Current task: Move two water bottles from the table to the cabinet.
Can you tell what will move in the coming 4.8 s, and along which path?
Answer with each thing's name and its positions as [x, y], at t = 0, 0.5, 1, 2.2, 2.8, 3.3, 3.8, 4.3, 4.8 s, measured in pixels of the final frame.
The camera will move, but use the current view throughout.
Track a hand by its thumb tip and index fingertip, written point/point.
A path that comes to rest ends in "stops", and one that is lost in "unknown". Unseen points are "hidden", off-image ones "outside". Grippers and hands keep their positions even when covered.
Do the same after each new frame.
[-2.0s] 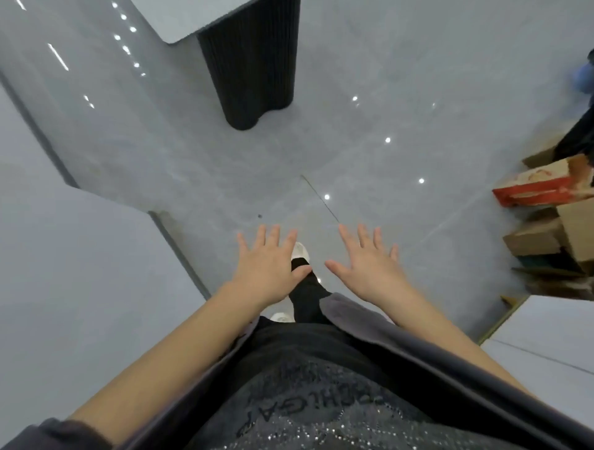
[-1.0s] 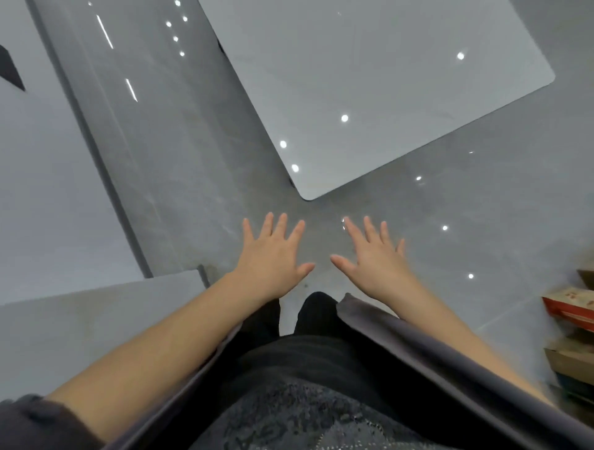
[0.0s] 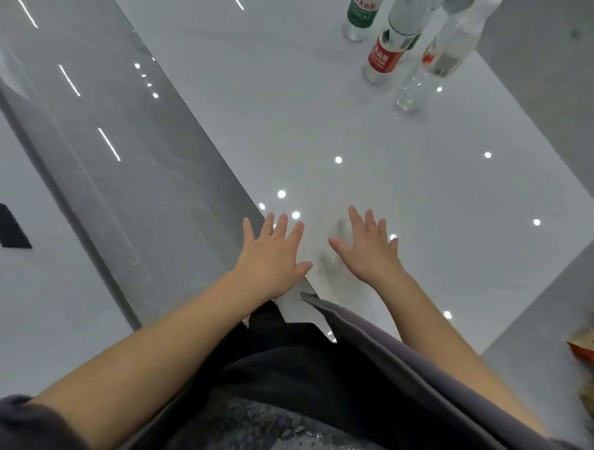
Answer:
green-capped water bottle: [361, 17] [361, 17] [361, 17] [347, 39] [296, 143] [237, 368] hidden hidden hidden
red-capped water bottle: [393, 40] [393, 40] [393, 40] [363, 60] [279, 203] outside hidden hidden hidden
left hand: [311, 256]/[301, 215] [292, 141]/[297, 114] [312, 59]/[318, 22] [325, 40]/[342, 27] [257, 144]/[284, 130] [163, 347]/[208, 352] unknown
right hand: [333, 235]/[354, 205] [330, 146]/[365, 138] [332, 73]/[381, 79] [334, 54]/[350, 71] [267, 176]/[281, 202] [151, 404]/outside unknown

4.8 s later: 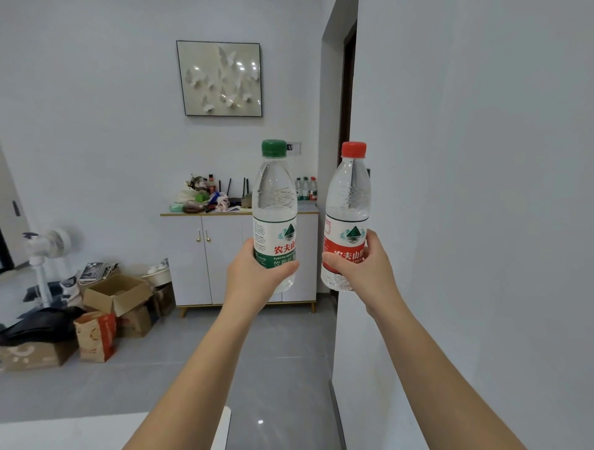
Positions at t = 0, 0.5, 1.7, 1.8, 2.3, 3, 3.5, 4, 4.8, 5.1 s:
green-capped water bottle: [275, 216] [281, 197] [271, 170] [271, 170] [276, 177] [291, 179] [298, 187] [302, 189] stops
red-capped water bottle: [346, 218] [326, 199] [294, 173] [293, 174] [298, 177] [307, 179] [309, 186] [312, 190] stops
left hand: [298, 261]/[275, 241] [296, 228]/[281, 216] [279, 186]/[272, 180] [279, 186]/[272, 180] [283, 191]/[277, 186] [297, 192]/[292, 188] [301, 199]/[298, 196] [306, 201]/[303, 199] [310, 200]/[305, 198] [311, 201]/[306, 198]
right hand: [323, 254]/[347, 227] [310, 225]/[328, 208] [288, 188]/[299, 180] [287, 188]/[298, 180] [293, 190]/[301, 183] [303, 191]/[310, 185] [306, 198]/[312, 194] [309, 202]/[314, 198] stops

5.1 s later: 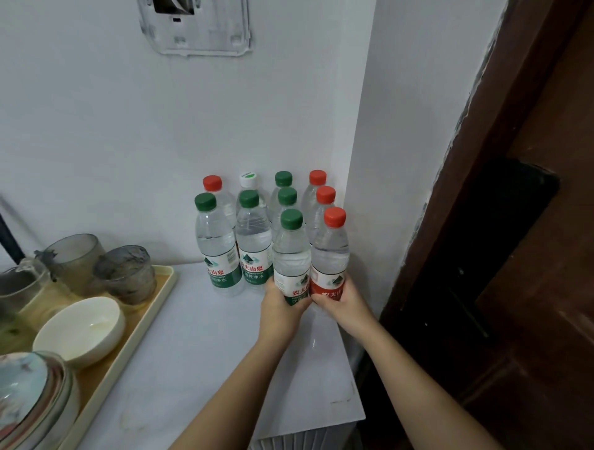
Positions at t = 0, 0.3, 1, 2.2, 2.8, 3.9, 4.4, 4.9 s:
left hand: [313, 298]/[291, 274] [317, 299]/[286, 275] outside/[210, 438] unknown
right hand: [317, 301]/[324, 271] [315, 301]/[321, 271] [286, 430]/[291, 357] unknown

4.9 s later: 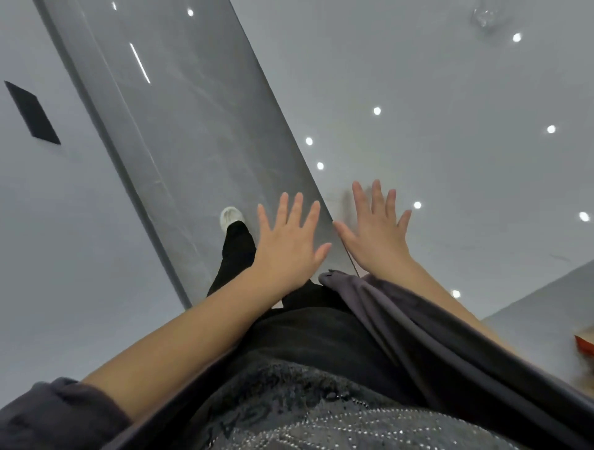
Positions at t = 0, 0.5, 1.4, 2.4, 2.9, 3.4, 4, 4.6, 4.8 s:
green-capped water bottle: hidden outside outside [437, 17] [344, 94] [286, 228] hidden hidden hidden
white-capped Wahaha water bottle: [486, 13] [486, 13] [486, 13] [455, 42] [333, 143] [198, 300] hidden hidden hidden
left hand: [329, 237]/[315, 195] [294, 94]/[300, 55] outside outside [321, 52]/[339, 46] [212, 196]/[244, 199] unknown
right hand: [338, 218]/[360, 180] [316, 105]/[356, 84] outside/[490, 4] outside/[450, 19] [316, 93]/[327, 101] [204, 228]/[204, 276] unknown

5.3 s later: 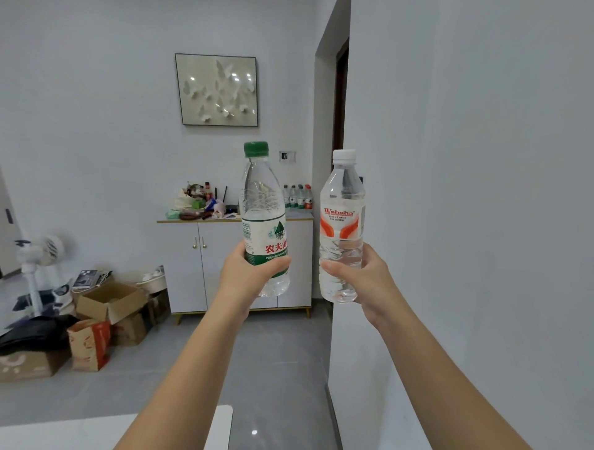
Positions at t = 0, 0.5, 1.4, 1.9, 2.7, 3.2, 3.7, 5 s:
green-capped water bottle: [265, 220] [276, 203] [275, 178] [272, 178] [278, 179] [280, 183] [281, 195] [285, 199]
white-capped Wahaha water bottle: [341, 225] [322, 208] [306, 181] [298, 179] [299, 177] [294, 185] [293, 196] [293, 198]
left hand: [290, 257]/[272, 237] [293, 228]/[280, 215] [285, 195]/[277, 187] [279, 192]/[274, 186] [284, 190]/[279, 186] [285, 194]/[281, 189] [285, 204]/[282, 201] [288, 209]/[284, 207]
right hand: [321, 262]/[335, 242] [309, 231]/[319, 218] [298, 195]/[305, 187] [291, 191]/[297, 185] [294, 187]/[298, 182] [289, 193]/[294, 189] [288, 205]/[294, 200] [291, 208]/[296, 207]

